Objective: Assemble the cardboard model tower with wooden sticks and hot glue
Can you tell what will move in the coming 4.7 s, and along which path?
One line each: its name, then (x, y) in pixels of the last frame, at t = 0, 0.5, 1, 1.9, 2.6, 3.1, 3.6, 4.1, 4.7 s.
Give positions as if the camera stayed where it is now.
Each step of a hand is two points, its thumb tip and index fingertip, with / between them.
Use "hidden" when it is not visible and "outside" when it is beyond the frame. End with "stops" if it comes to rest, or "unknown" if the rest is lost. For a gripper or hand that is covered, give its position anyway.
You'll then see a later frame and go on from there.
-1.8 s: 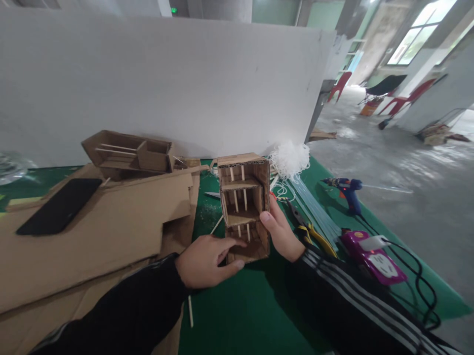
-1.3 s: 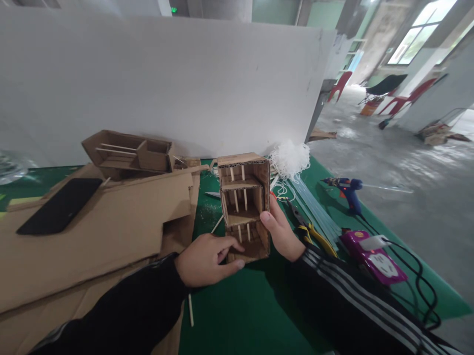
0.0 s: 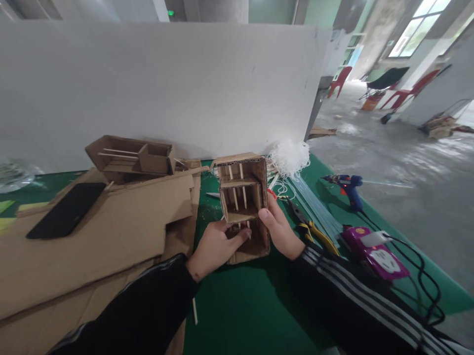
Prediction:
left hand: (249, 230)/(251, 227) (250, 229)/(255, 230) (250, 229)/(251, 235) (250, 229)/(254, 231) (248, 228)/(256, 223) (248, 228)/(254, 225) (246, 228)/(256, 223) stops
right hand: (259, 209)/(254, 188) (259, 209)/(255, 189) (259, 209)/(254, 189) (259, 209)/(255, 189) (259, 209)/(255, 188) (277, 216)/(290, 190) (260, 247)/(258, 237) (259, 241)/(257, 242) (259, 239)/(256, 241)

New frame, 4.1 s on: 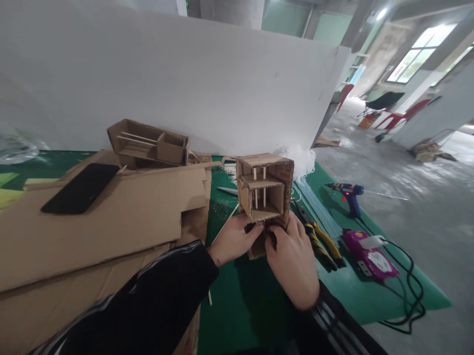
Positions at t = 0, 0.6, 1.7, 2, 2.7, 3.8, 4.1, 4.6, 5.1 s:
left hand: (262, 224)/(271, 214) (262, 224)/(271, 215) (262, 224)/(264, 229) (263, 225)/(265, 226) (259, 245)/(262, 232) (265, 251)/(256, 240) (266, 252)/(260, 235) (266, 253)/(254, 240) (254, 222)/(252, 225)
right hand: (271, 234)/(269, 235) (271, 233)/(268, 234) (305, 191)/(299, 196) (291, 200)/(274, 192) (283, 200)/(273, 188) (282, 201)/(273, 186) (281, 202)/(273, 186) (282, 202)/(273, 186) (280, 204)/(275, 190)

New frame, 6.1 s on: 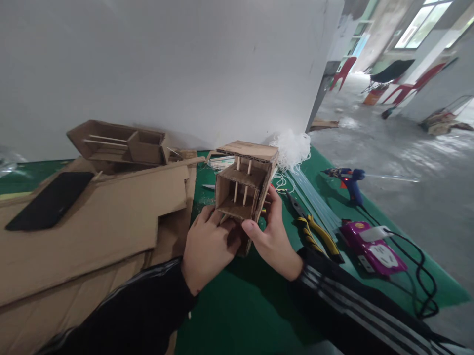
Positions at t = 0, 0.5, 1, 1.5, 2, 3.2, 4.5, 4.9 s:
three-tier cardboard tower with wooden sticks: (246, 192) (246, 194) (249, 198) (251, 202) (251, 202) (234, 203) (239, 203) (243, 203)
left hand: (238, 231)/(239, 229) (234, 233)/(236, 232) (221, 216)/(215, 222) (231, 243)/(244, 242) (227, 244)/(243, 249) (235, 252)/(242, 249) (229, 247)/(227, 251) (229, 242)/(228, 245)
right hand: (243, 221)/(265, 185) (246, 220)/(265, 185) (259, 207)/(264, 182) (264, 207)/(262, 183) (263, 208)/(262, 183) (246, 233)/(258, 186) (251, 227)/(259, 186) (253, 222)/(259, 187)

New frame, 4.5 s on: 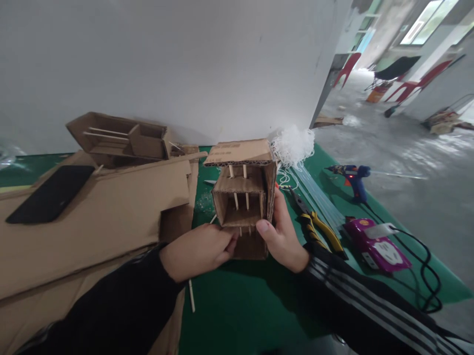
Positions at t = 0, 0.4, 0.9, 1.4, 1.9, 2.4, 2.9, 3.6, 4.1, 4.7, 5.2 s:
three-tier cardboard tower with wooden sticks: (244, 198) (247, 198) (249, 196) (249, 197) (253, 197) (254, 197) (254, 197) (255, 199) (248, 201) stops
left hand: (232, 242)/(230, 246) (232, 237)/(231, 240) (233, 241)/(237, 245) (235, 241)/(239, 242) (231, 234)/(236, 237) (228, 228)/(230, 232) (216, 228)/(217, 230) (215, 216)/(221, 220) (243, 221)/(246, 222) (250, 223)/(248, 232) (250, 224)/(249, 231)
right hand: (256, 222)/(265, 182) (259, 217)/(264, 182) (260, 214)/(267, 181) (260, 213)/(265, 181) (264, 209)/(267, 180) (265, 205)/(267, 179) (266, 204)/(268, 179) (269, 200)/(267, 178) (264, 198)/(255, 183) (262, 202)/(254, 181) (262, 202)/(254, 182)

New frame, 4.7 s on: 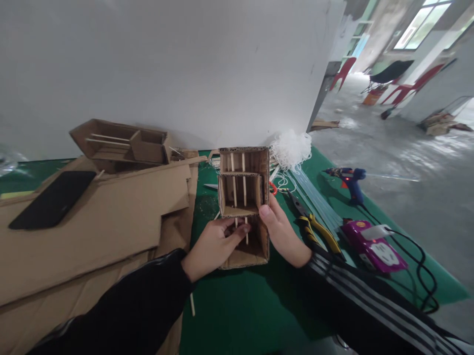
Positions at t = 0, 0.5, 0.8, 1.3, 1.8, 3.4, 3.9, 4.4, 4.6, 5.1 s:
three-tier cardboard tower with wooden sticks: (244, 206) (245, 206) (245, 206) (245, 206) (249, 202) (249, 203) (243, 215) stops
left hand: (249, 226)/(247, 235) (249, 227)/(248, 234) (249, 226)/(248, 234) (248, 226)/(247, 236) (247, 225)/(251, 224) (241, 227)/(247, 216) (241, 228)/(247, 211) (244, 231)/(252, 215) (247, 234)/(258, 217) (245, 233)/(254, 219)
right hand: (260, 205)/(253, 185) (260, 206)/(252, 186) (260, 205)/(252, 185) (260, 204)/(256, 183) (263, 210)/(264, 180) (323, 175)/(298, 112) (171, 164)/(168, 139) (168, 174)/(171, 159) (166, 171)/(172, 156) (185, 179)/(194, 178)

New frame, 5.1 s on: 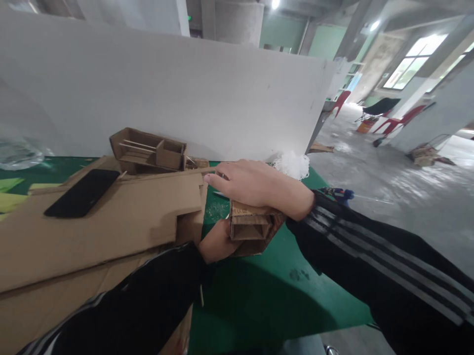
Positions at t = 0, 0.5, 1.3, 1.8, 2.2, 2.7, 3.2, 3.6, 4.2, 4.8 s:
left hand: (252, 235)/(259, 224) (253, 234)/(260, 227) (251, 233)/(260, 225) (255, 236)/(261, 225) (255, 242)/(261, 231) (252, 238)/(261, 227) (250, 237)/(260, 226) (238, 230)/(241, 229) (232, 230)/(237, 201) (238, 238)/(239, 212)
right hand: (215, 184)/(218, 185) (215, 183)/(219, 185) (210, 181)/(222, 186) (208, 179)/(222, 187) (210, 181)/(222, 186) (212, 184)/(220, 186) (209, 180)/(221, 186) (207, 177)/(221, 188) (213, 184)/(218, 188) (210, 180)/(219, 187)

